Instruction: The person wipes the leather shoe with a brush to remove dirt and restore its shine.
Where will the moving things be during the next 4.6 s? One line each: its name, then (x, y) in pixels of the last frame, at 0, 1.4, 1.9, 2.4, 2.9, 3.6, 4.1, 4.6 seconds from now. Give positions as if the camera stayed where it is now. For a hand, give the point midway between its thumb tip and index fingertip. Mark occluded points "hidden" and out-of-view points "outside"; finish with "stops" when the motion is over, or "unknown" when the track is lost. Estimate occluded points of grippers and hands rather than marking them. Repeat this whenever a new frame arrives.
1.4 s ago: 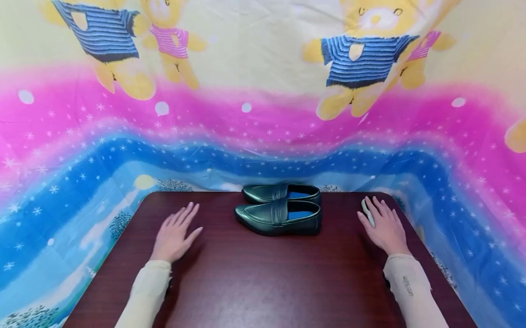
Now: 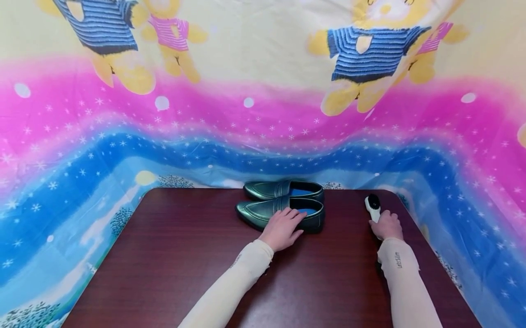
dark green leather loafer: (280, 214) (270, 238) (269, 236) (262, 245) (260, 246) (273, 253) (277, 250) (280, 245)
left hand: (309, 223) (276, 257) (292, 269) (267, 286) (260, 286) (249, 282) (258, 262) (251, 243)
right hand: (383, 220) (374, 210) (372, 209) (371, 214) stops

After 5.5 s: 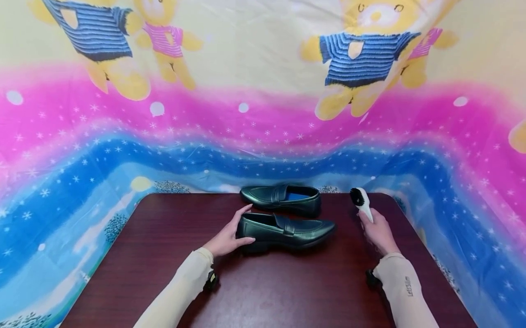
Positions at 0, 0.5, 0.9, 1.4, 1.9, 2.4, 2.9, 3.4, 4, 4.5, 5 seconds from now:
dark green leather loafer: (284, 231) (285, 220) (284, 219) (282, 217) stops
white shoe brush with black bristles: (363, 206) (356, 199) (340, 193) (274, 210) (250, 213) (263, 211) (279, 208) (254, 216) (266, 214) (280, 211) (260, 218)
right hand: (363, 214) (356, 208) (345, 202) (279, 215) (256, 218) (270, 218) (285, 216) (262, 220) (274, 221) (288, 220) (267, 224)

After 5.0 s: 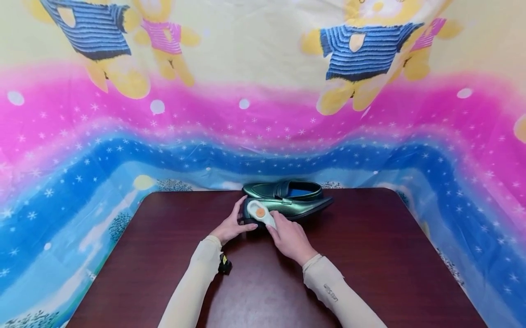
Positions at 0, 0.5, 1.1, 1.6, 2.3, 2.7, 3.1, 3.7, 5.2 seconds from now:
white shoe brush with black bristles: (262, 215) (267, 216) (288, 213) (257, 204) (279, 203) (276, 207) (274, 215) (315, 208) (297, 208)
right hand: (270, 221) (276, 225) (294, 222) (263, 213) (285, 211) (281, 214) (283, 224) (319, 218) (302, 216)

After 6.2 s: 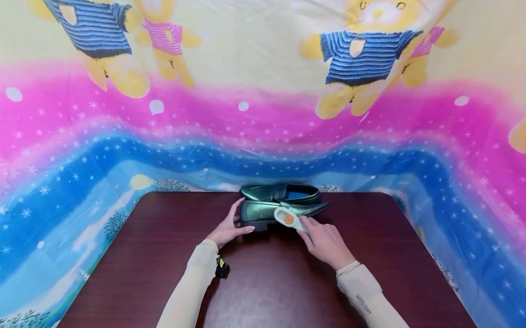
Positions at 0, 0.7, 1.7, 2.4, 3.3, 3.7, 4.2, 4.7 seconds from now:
white shoe brush with black bristles: (292, 220) (305, 211) (323, 204) (318, 211) (305, 210) (328, 204) (303, 213) (334, 209)
right hand: (302, 226) (311, 219) (329, 213) (325, 219) (311, 215) (333, 210) (311, 219) (340, 215)

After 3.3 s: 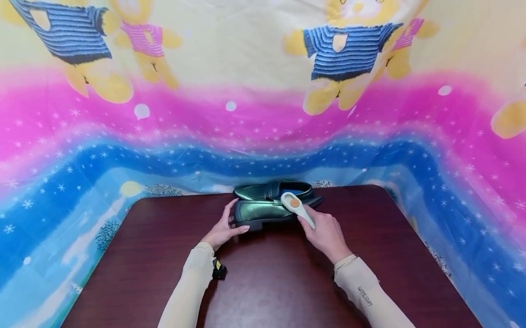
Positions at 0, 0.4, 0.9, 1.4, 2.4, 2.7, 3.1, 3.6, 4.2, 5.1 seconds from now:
dark green leather loafer: (275, 212) (275, 212) (276, 211) (274, 211) (275, 212) (275, 211) (275, 212) (278, 224) (278, 225) (280, 221)
white shoe brush with black bristles: (298, 207) (320, 200) (296, 211) (326, 205) (321, 199) (326, 197) (325, 197) (308, 208) (306, 211) (297, 222)
left hand: (245, 213) (245, 213) (245, 212) (244, 212) (244, 212) (245, 212) (245, 214) (251, 220) (255, 223) (257, 216)
right hand: (304, 212) (326, 205) (304, 216) (332, 210) (325, 206) (333, 202) (331, 205) (317, 217) (314, 221) (303, 235)

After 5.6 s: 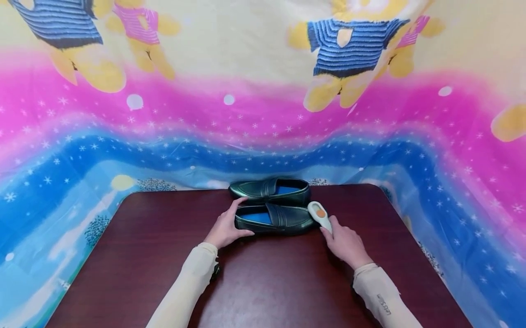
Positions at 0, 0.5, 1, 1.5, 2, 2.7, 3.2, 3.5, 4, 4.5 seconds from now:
white shoe brush with black bristles: (321, 217) (306, 216) (307, 215) (316, 209) (295, 210) (308, 208) (289, 204) (306, 208) (320, 208) (297, 221)
right hand: (328, 226) (312, 227) (313, 224) (323, 219) (301, 218) (316, 215) (295, 211) (312, 214) (325, 217) (304, 233)

